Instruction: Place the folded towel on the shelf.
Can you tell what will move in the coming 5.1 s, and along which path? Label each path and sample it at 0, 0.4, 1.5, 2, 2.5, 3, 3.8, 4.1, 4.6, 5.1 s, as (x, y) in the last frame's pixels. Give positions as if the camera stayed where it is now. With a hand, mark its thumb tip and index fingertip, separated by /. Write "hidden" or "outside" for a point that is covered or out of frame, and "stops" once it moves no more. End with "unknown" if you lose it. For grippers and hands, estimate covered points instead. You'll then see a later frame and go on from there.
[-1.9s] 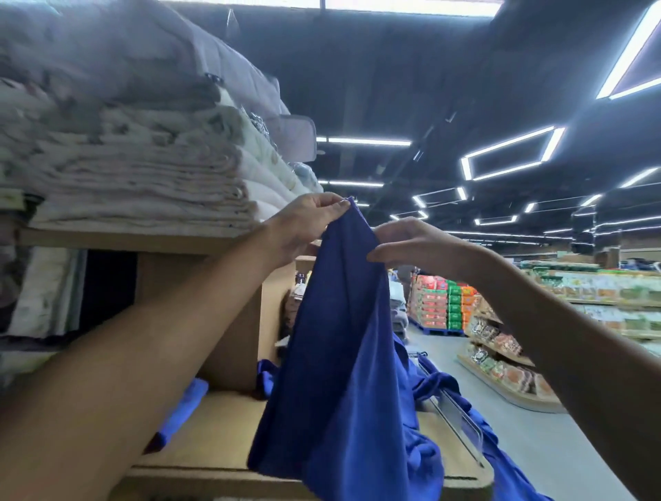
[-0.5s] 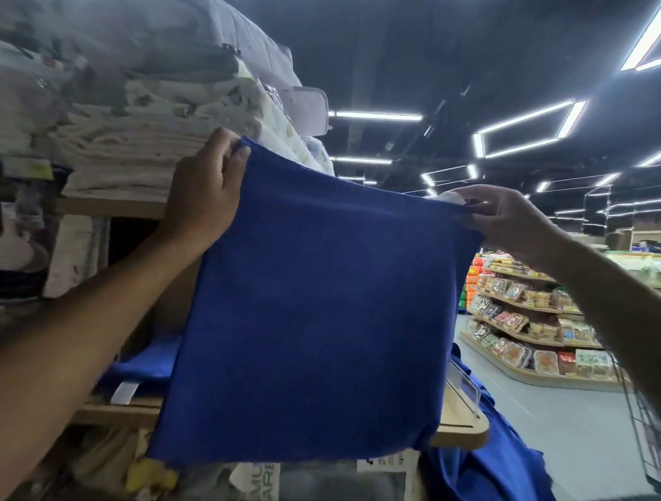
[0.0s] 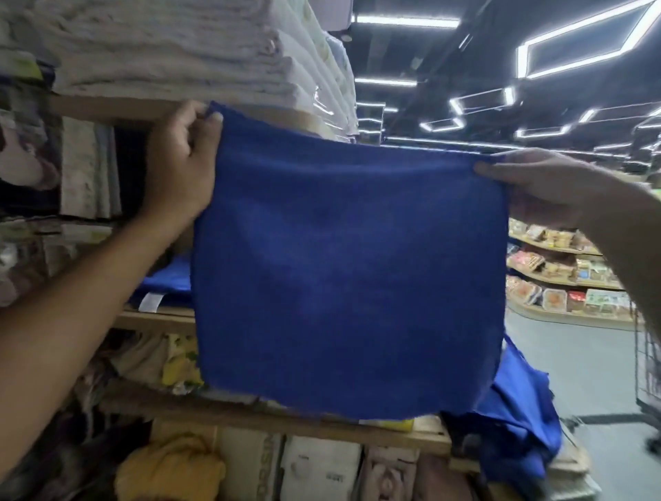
blue towel: (349, 277) (330, 306) (328, 321) (327, 323) (328, 325) (328, 326) (330, 322) (330, 322) (332, 323) (337, 288)
left hand: (216, 113)/(223, 129) (255, 195)/(252, 204) (224, 386)/(221, 384) (220, 384)/(217, 381) (220, 388)/(217, 383) (219, 391)/(220, 383) (204, 330)/(205, 310) (260, 258)/(265, 264) (274, 261)/(267, 267) (273, 199)/(271, 204)
right hand: (479, 172)/(459, 179) (430, 236)/(431, 238) (405, 423)/(424, 431) (415, 404)/(419, 407) (434, 402)/(418, 398) (423, 417)/(406, 415) (446, 347)/(448, 347) (414, 272)/(416, 262) (403, 264)/(415, 269) (409, 214)/(417, 220)

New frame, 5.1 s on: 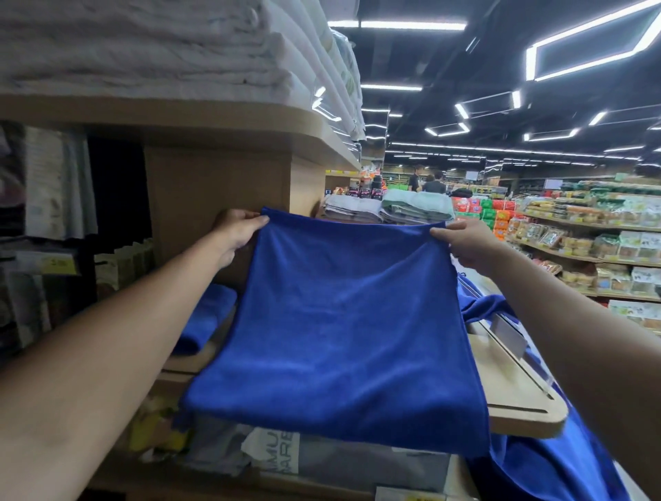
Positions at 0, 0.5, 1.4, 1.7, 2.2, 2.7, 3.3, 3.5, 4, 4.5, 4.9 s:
blue towel: (346, 331) (344, 341) (328, 381) (350, 378) (372, 363) (377, 361) (373, 356) (360, 348) (299, 353) (294, 355) (292, 359)
left hand: (269, 217)/(266, 222) (241, 239)/(246, 234) (311, 346)/(308, 324) (313, 354)/(309, 325) (337, 343)/(324, 315) (369, 361)/(350, 328) (360, 358)/(350, 327) (362, 353)/(355, 342) (251, 302)/(264, 316) (282, 301)/(298, 287) (282, 330)/(280, 310)
right hand: (430, 232)/(440, 240) (459, 254)/(456, 259) (323, 358)/(344, 354) (382, 370)/(401, 334) (406, 357)/(419, 327) (446, 342)/(462, 355) (441, 301)/(444, 310) (384, 253)/(391, 267) (264, 299)/(267, 305) (296, 331)/(317, 335) (285, 350)/(306, 319)

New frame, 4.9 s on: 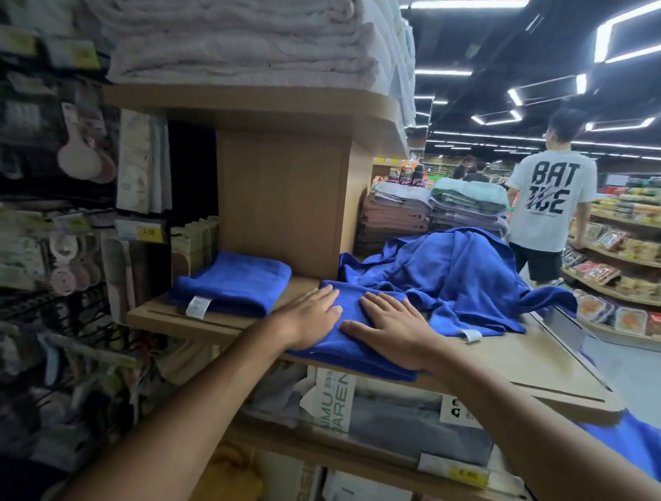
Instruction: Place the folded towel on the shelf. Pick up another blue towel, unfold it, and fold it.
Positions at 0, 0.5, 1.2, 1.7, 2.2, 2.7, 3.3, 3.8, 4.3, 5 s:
blue towel: (346, 331) (359, 321) (277, 224) (243, 264) stops
blue towel: (444, 277) (444, 277) (444, 277) (444, 277) (444, 277) (505, 233) (472, 240) (498, 232) (480, 238) (480, 235)
left hand: (338, 304)/(335, 287) (336, 305)/(335, 283) (250, 212)/(249, 218) (216, 257)/(206, 260) (375, 251)/(386, 255) (411, 257)/(420, 262) (379, 240)/(385, 233) (385, 244)/(383, 248) (381, 250)/(383, 252) (390, 252)/(393, 251)
right hand: (343, 321)/(359, 296) (378, 313)/(399, 312) (309, 218)/(311, 217) (262, 266)/(273, 270) (428, 238)/(424, 238) (491, 225)/(485, 234) (423, 303)/(429, 285) (468, 258)/(441, 238) (458, 236)/(455, 242) (440, 236)/(436, 230)

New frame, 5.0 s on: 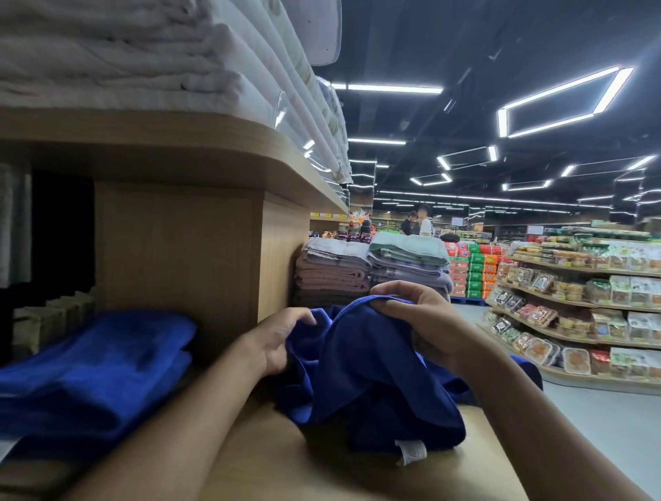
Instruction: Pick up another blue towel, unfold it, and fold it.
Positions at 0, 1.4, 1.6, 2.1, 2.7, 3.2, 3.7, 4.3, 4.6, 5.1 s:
blue towel: (367, 372) (365, 380) (368, 380) (355, 382) (355, 374) (358, 376) (387, 369) hidden hidden hidden
left hand: (318, 324)/(323, 323) (340, 305)/(349, 311) (336, 304)/(343, 292) (314, 283)/(319, 295) (345, 282)/(341, 289) (366, 295)/(361, 292) (370, 267)/(365, 266) (425, 70)/(422, 97) outside/(436, 3) (363, 24)/(385, 24)
right hand: (372, 304)/(367, 296) (344, 342)/(343, 339) (347, 345)/(354, 349) (355, 370)/(354, 368) (356, 316)/(342, 316) (367, 290)/(368, 295) (375, 261)/(377, 262) (452, 145)/(456, 141) (469, 125)/(444, 131) (415, 177)/(415, 204)

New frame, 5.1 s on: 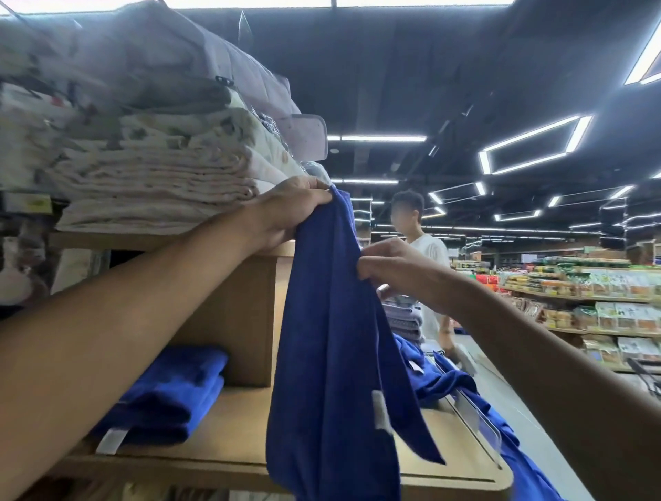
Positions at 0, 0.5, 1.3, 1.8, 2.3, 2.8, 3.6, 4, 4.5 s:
blue towel: (333, 356) (304, 343) (297, 403) (345, 447) (343, 421) (335, 416) (319, 453) (331, 451) (347, 450)
left hand: (331, 196)/(340, 200) (283, 153)/(283, 156) (190, 249)/(202, 261) (224, 287)/(236, 295) (265, 307)/(266, 314) (263, 316)/(265, 318) (254, 423)/(289, 415) (300, 430)/(301, 409) (305, 435)/(300, 409)
right hand: (353, 276)/(355, 287) (393, 343)/(396, 346) (441, 303)/(431, 314) (561, 282)/(546, 285) (414, 321)/(414, 322) (406, 325)/(406, 328) (342, 422)/(338, 415) (354, 439)/(369, 409) (407, 436)/(429, 422)

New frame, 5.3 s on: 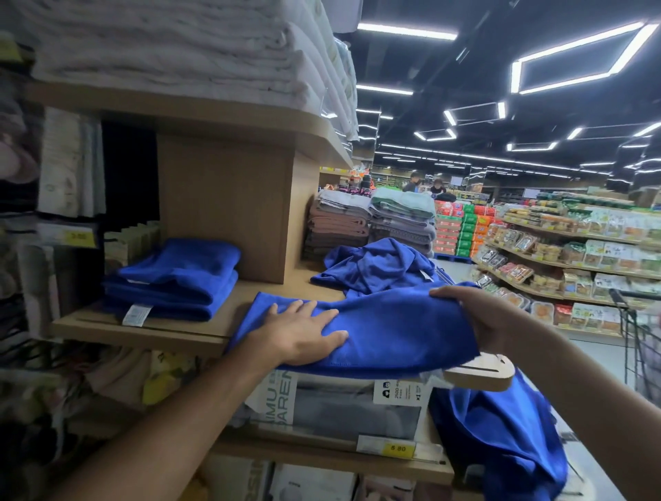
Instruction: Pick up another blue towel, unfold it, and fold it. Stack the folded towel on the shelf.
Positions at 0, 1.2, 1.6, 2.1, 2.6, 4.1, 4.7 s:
blue towel: (362, 333) (303, 341) (299, 340) (309, 326) (270, 241) (187, 266) (181, 260)
left hand: (344, 332)/(335, 308) (295, 289)/(297, 269) (286, 309)/(285, 291) (286, 309)/(287, 289) (236, 238)/(251, 256) (221, 258)/(219, 249) (356, 260)/(354, 262)
right hand: (425, 295)/(422, 306) (300, 297)/(298, 299) (304, 299)/(303, 285) (316, 308)/(340, 305) (291, 218)/(304, 195) (258, 258)/(265, 269) (394, 253)/(395, 247)

